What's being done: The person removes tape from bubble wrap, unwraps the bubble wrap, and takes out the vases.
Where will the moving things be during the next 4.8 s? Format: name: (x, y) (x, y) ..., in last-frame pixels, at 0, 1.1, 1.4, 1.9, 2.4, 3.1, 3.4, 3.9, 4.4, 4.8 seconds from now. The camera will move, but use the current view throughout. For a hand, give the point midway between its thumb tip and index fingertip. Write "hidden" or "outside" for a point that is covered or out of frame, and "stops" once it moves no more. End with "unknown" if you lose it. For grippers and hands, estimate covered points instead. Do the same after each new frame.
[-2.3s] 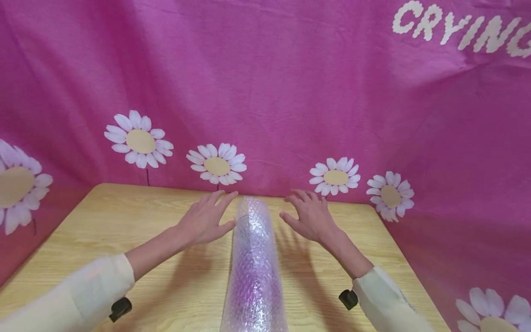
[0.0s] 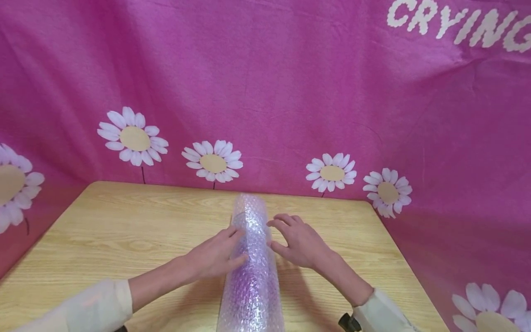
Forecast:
left hand: (250, 239) (253, 246) stops
right hand: (271, 230) (266, 240) (264, 246) (260, 258) (257, 269) (266, 273) (267, 274) (268, 270) stops

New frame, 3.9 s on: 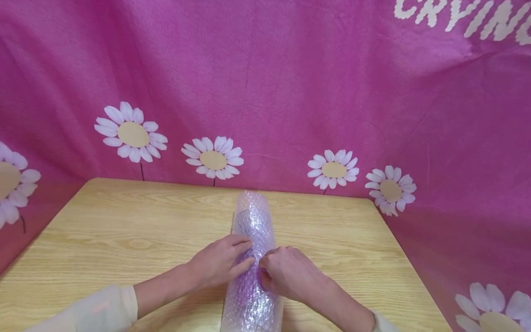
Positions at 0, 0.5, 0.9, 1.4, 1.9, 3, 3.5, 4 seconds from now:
right hand: (269, 270) (268, 268) (269, 267) (269, 266) (270, 265) (275, 262) (281, 260) (287, 258)

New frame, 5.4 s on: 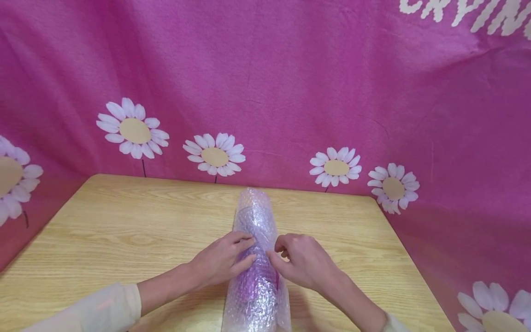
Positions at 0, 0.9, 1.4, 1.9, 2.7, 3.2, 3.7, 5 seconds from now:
right hand: (277, 249) (267, 224) (264, 221) (261, 223) (262, 224) (265, 223) stops

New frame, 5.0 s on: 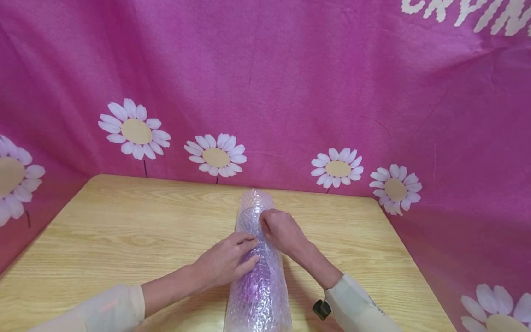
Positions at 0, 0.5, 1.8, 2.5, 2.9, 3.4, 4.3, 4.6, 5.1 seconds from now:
clear bubble wrap sheet: (258, 264) (257, 264) (257, 263) (258, 264) (258, 264) (260, 264) (271, 267) (274, 267) (277, 269)
right hand: (269, 223) (266, 223) (264, 219) (266, 216) (268, 215) (278, 214) (295, 221) (300, 225) (309, 230)

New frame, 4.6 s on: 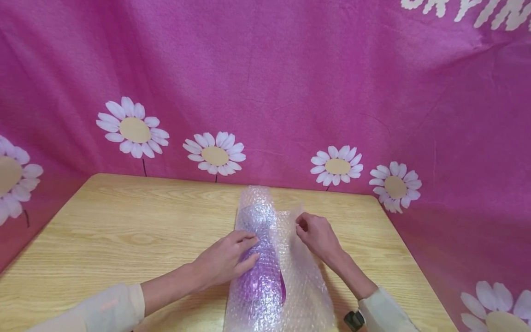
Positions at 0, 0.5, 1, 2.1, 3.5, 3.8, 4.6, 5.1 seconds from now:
right hand: (299, 223) (308, 228) (314, 233) (318, 228) (266, 237) (263, 241) (256, 242) (253, 242)

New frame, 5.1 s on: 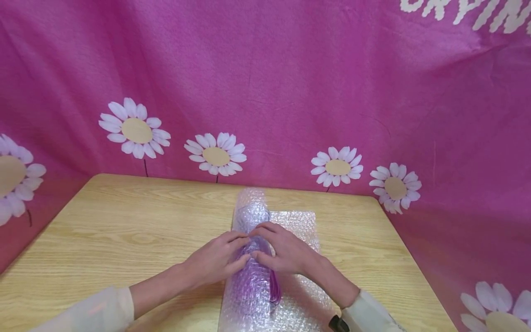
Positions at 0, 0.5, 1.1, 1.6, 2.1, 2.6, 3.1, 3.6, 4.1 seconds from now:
purple gradient glass vase: (256, 259) (253, 259) (248, 259) (245, 260) (250, 260) stops
left hand: (254, 244) (248, 243) (238, 244) (233, 243) (239, 245) (239, 245) (240, 244) (240, 242) (246, 235)
right hand: (254, 242) (249, 242) (239, 242) (234, 241) (242, 238) (252, 232) (278, 233) (285, 253) (285, 254)

